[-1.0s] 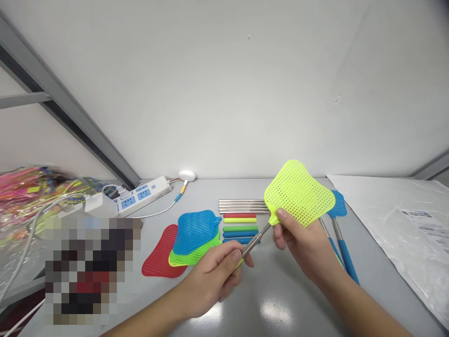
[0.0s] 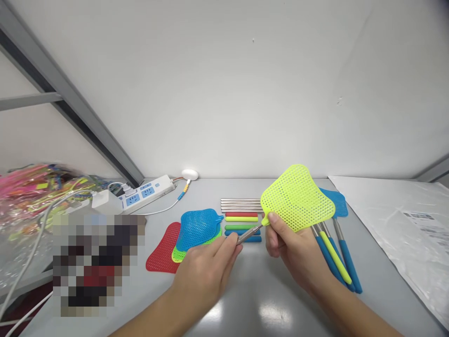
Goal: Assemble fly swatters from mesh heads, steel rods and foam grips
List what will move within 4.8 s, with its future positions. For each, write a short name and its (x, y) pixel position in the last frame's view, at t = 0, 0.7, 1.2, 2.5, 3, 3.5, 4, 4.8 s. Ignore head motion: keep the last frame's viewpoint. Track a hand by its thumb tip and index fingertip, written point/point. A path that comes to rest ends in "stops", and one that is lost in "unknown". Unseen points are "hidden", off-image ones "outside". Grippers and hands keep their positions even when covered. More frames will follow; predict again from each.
yellow-green telescopic fly swatter: (267, 220) (258, 237) (303, 218) (332, 208) (357, 217) (341, 201) (301, 205) (298, 216)
left hand: (236, 252)/(239, 245) (250, 256)/(258, 272) (254, 259)/(241, 283) (233, 238)/(219, 246) (225, 232)/(209, 237) (190, 208)/(178, 214) (192, 203)/(194, 198) (217, 217)/(220, 210)
right hand: (271, 214)/(276, 245) (248, 244)/(255, 265) (325, 190)/(316, 196) unknown

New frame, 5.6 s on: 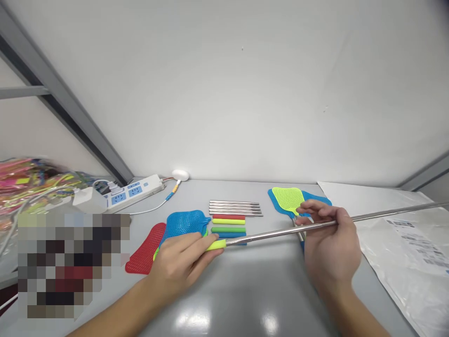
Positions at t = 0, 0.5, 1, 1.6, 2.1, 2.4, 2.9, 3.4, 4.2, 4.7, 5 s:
yellow-green telescopic fly swatter: (316, 226) (309, 251) (319, 223) (315, 219) (309, 220) (264, 215) (283, 225) (283, 253) (269, 224) (329, 212) (344, 220)
left hand: (217, 251)/(220, 242) (216, 254)/(220, 246) (206, 237)/(211, 228) (193, 224)/(195, 219) (186, 218)/(183, 216) (124, 200)/(114, 214) (172, 212)/(159, 235) (235, 265)/(233, 265) (222, 260)/(232, 248) (221, 263)/(233, 254) (223, 264)/(235, 257)
right hand: (334, 211)/(320, 219) (276, 241)/(251, 236) (334, 202)/(324, 216) (369, 203)/(354, 200) (336, 201)/(314, 201) (360, 203)/(324, 195) (349, 210)/(323, 194) (286, 231)/(257, 216) (251, 235)/(246, 241) (318, 216)/(332, 237) (337, 217)/(337, 234)

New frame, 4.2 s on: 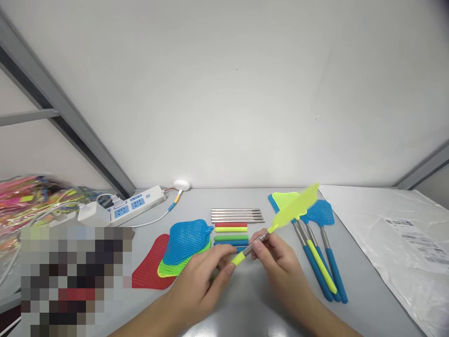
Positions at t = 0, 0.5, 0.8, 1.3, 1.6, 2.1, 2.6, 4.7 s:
yellow-green telescopic fly swatter: (272, 229) (326, 215) (341, 222) (323, 227) (317, 227) (318, 229) (313, 231) (313, 231)
blue foam grip: (236, 248) (236, 248) (236, 248) (236, 248) (236, 248) (236, 248) (236, 248) (234, 270)
telescopic steel rod: (238, 221) (238, 221) (238, 221) (238, 221) (238, 221) (238, 221) (238, 221) (274, 267)
left hand: (228, 269)/(237, 255) (227, 271)/(238, 262) (229, 272)/(240, 264) (231, 271)/(240, 267) (229, 271)/(240, 269) (227, 263)/(235, 263) (225, 257)/(221, 261) (234, 285)/(227, 279)
right hand: (255, 241)/(250, 248) (318, 220)/(334, 240) (337, 220)/(339, 236) (321, 223)/(328, 241) (319, 222)/(327, 238) (315, 221)/(326, 238) (261, 222)/(271, 231) (292, 274)/(283, 263)

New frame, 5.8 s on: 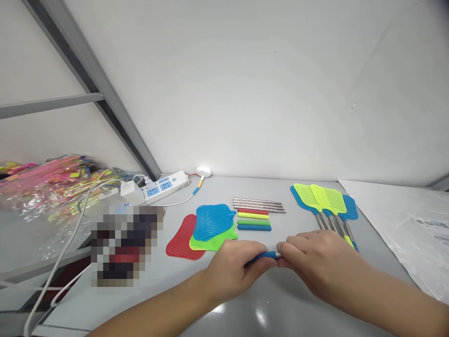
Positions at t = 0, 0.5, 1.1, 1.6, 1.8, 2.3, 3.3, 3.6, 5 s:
blue mesh swatter head: (213, 220) (213, 220) (213, 220) (213, 226) (220, 228) (232, 296) (334, 230) (345, 225) (338, 232)
blue foam grip: (258, 256) (258, 248) (253, 251) (200, 205) (208, 198) (223, 210) (240, 249) (243, 257) hidden
telescopic steel rod: (279, 256) (288, 249) (266, 248) (193, 171) (210, 176) (233, 191) (269, 237) (275, 246) (276, 246)
left hand: (273, 261)/(272, 263) (211, 200)/(256, 211) (258, 228)/(263, 243) (200, 182)/(206, 188) (213, 189)/(218, 193) (229, 205)/(233, 207) (254, 247)/(253, 247) (259, 257)/(259, 257) (259, 256)/(258, 255)
right hand: (287, 258)/(295, 268) (287, 250)/(296, 260) (271, 252)/(279, 260) (219, 250)/(214, 223) (212, 271)/(209, 239) outside/(238, 304) (349, 225)/(347, 233) (361, 234)/(347, 254) (325, 237)/(326, 253)

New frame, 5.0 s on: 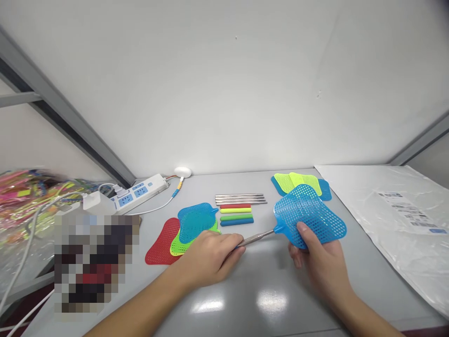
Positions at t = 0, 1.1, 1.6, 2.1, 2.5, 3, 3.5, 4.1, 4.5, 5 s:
blue mesh swatter head: (308, 217) (302, 217) (295, 216) (293, 216) (298, 212) (300, 217) (301, 225) (334, 216) (372, 199) outside
blue foam grip: hidden hidden (230, 267) (219, 274) (220, 277) (221, 280) (222, 284) hidden hidden hidden
telescopic steel rod: (255, 239) (257, 242) (257, 243) (257, 243) (262, 245) (261, 248) (260, 253) (271, 247) (285, 236) (314, 233)
left hand: (239, 252)/(239, 251) (242, 253)/(236, 261) (248, 246)/(248, 268) (246, 245)/(248, 267) (253, 252)/(253, 272) (253, 250)/(249, 274) (254, 259)/(259, 281) (250, 258)/(241, 280) (248, 258)/(239, 278) (243, 263)/(227, 282)
right hand: (297, 224)/(299, 239) (294, 225)/(298, 241) (290, 221)/(299, 244) (286, 220)/(297, 244) (281, 224)/(295, 249) (278, 231)/(290, 258) (274, 244)/(272, 257) (299, 226)/(299, 231) (304, 224)/(295, 225) (333, 222)/(322, 223)

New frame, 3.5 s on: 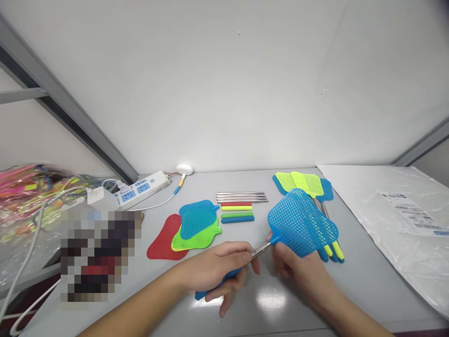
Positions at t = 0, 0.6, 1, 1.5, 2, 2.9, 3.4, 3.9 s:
blue mesh swatter head: (302, 223) (336, 213) (370, 195) outside outside hidden outside hidden
blue foam grip: (222, 279) hidden hidden hidden hidden hidden outside hidden
telescopic steel rod: (260, 250) (271, 244) (285, 234) (315, 231) (387, 247) (427, 317) (289, 297) (306, 301)
left hand: (254, 255)/(258, 277) (251, 254)/(241, 276) (248, 254)/(239, 274) (243, 259)/(227, 277) (216, 288)/(205, 307) outside unknown
right hand: (274, 241)/(272, 254) (300, 224)/(300, 229) (305, 222)/(296, 222) (335, 220)/(323, 221) (394, 222)/(376, 222) (429, 279)/(405, 290) (435, 277)/(406, 279) outside

